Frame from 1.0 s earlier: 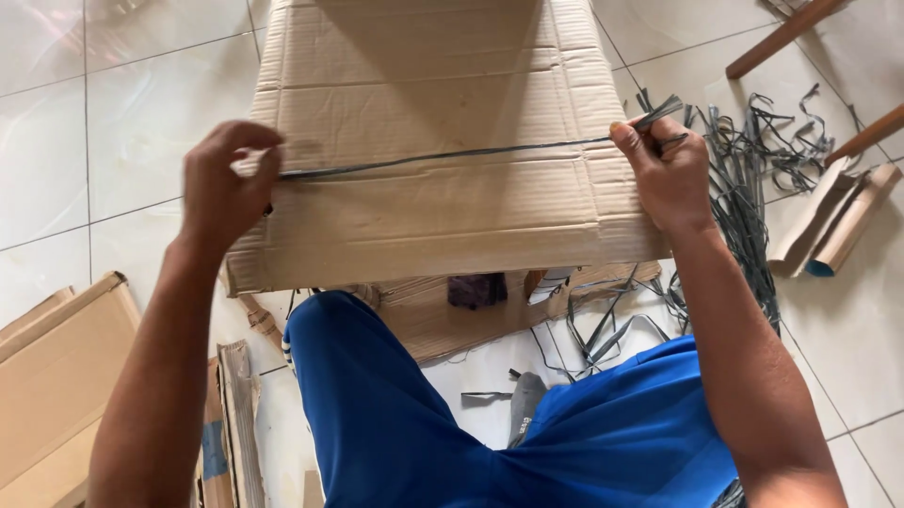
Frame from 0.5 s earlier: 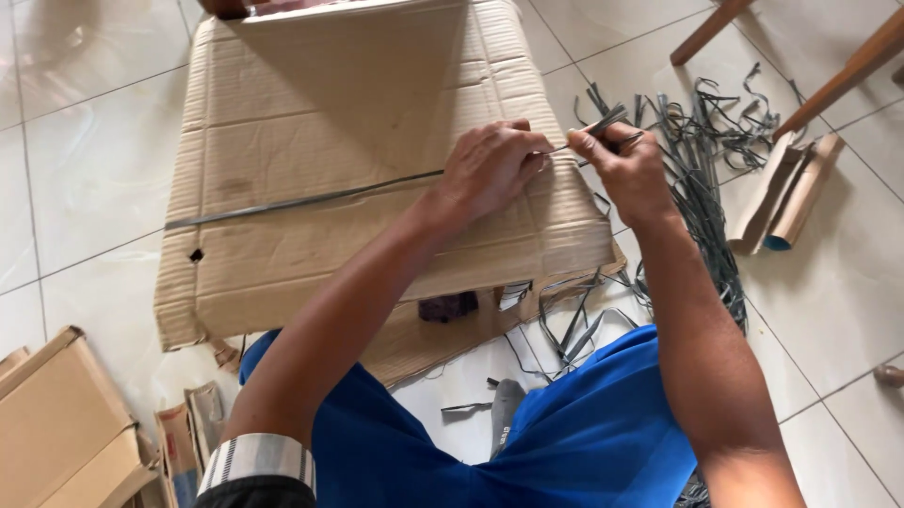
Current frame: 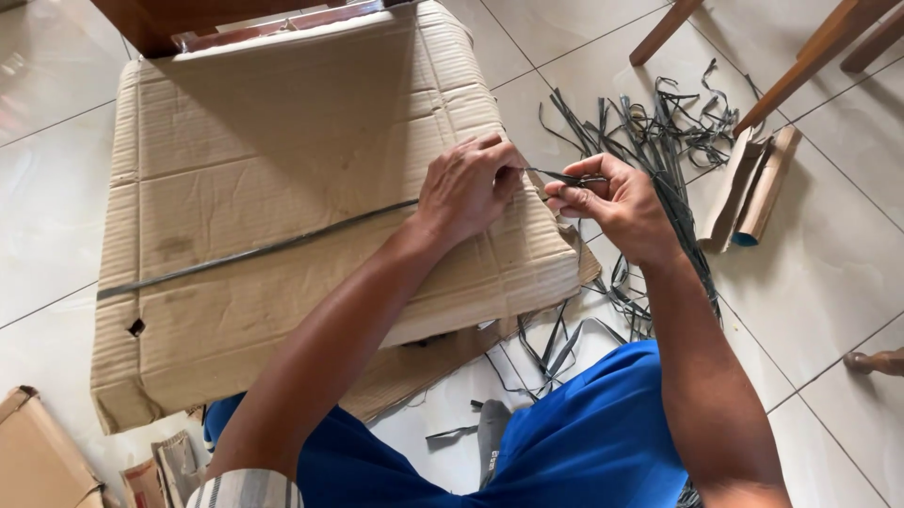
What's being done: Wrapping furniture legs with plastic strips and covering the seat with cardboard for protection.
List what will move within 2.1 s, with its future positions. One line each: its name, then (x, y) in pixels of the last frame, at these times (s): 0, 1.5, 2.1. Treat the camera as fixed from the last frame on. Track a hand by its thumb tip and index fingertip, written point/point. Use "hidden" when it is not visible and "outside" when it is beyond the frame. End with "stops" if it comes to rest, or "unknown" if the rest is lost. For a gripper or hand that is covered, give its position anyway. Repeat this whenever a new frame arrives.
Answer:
dark gray plastic strip: (370, 214) (354, 237) (361, 227)
left hand: (515, 172)/(512, 170) (524, 204)/(514, 195) (529, 192)/(530, 185)
right hand: (564, 187)/(565, 173) (550, 197)/(559, 186) (552, 181)/(549, 198)

